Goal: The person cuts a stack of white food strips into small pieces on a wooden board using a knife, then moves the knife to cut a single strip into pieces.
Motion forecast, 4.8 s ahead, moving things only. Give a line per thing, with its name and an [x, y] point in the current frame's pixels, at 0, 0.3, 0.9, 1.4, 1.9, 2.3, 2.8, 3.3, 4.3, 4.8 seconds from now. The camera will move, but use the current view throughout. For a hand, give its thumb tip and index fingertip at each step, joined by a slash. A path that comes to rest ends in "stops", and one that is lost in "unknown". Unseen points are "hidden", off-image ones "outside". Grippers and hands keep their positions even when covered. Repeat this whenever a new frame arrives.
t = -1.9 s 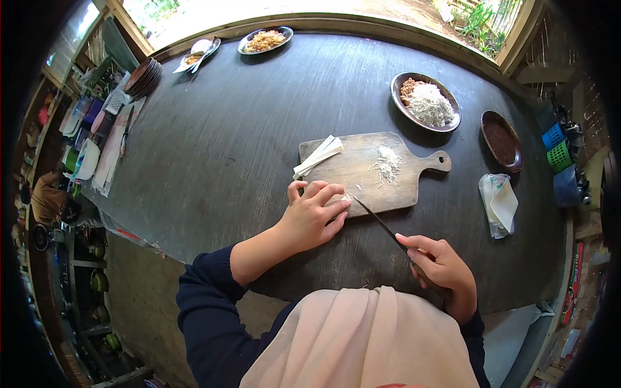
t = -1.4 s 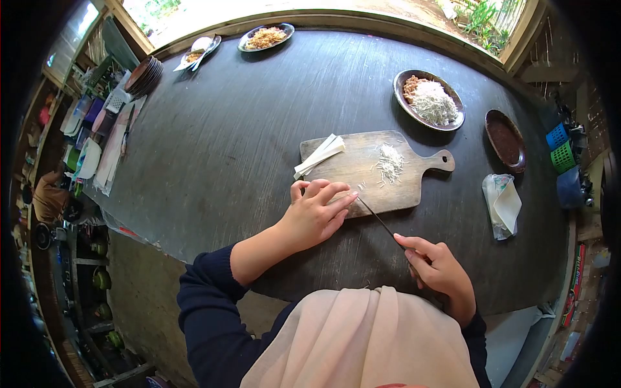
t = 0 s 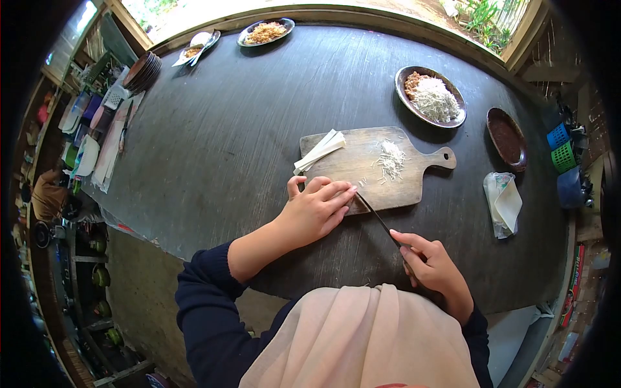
kitchen knife: hidden [385, 226] [385, 227] [388, 227] [389, 227] [391, 229] [392, 227] [383, 235] [384, 228] [399, 210]

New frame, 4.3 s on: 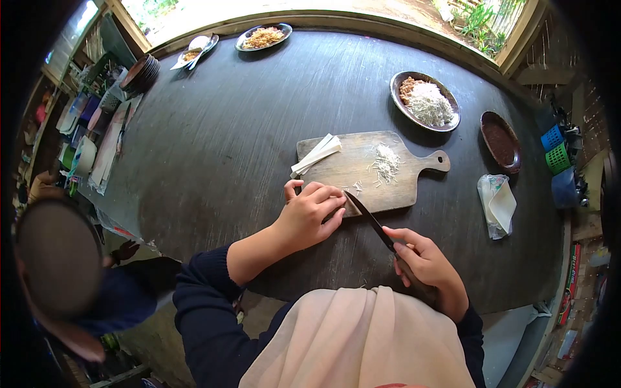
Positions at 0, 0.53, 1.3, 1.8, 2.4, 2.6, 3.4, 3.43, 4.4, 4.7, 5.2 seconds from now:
kitchen knife: [379, 230] [394, 212] [381, 224] [375, 228] [375, 227] [377, 229] [372, 227] [371, 226] [376, 229] [370, 225] [375, 229]
left hand: [338, 215]/[343, 204] [341, 218]/[345, 207] [342, 219]/[347, 206] stops
right hand: [397, 245]/[383, 228] [403, 233]/[392, 214] [399, 244]/[388, 224] [395, 259]/[383, 238] [395, 256]/[384, 238] [399, 258]/[387, 241] [392, 258]/[380, 239] [391, 257]/[379, 238] [397, 259]/[384, 240] stops

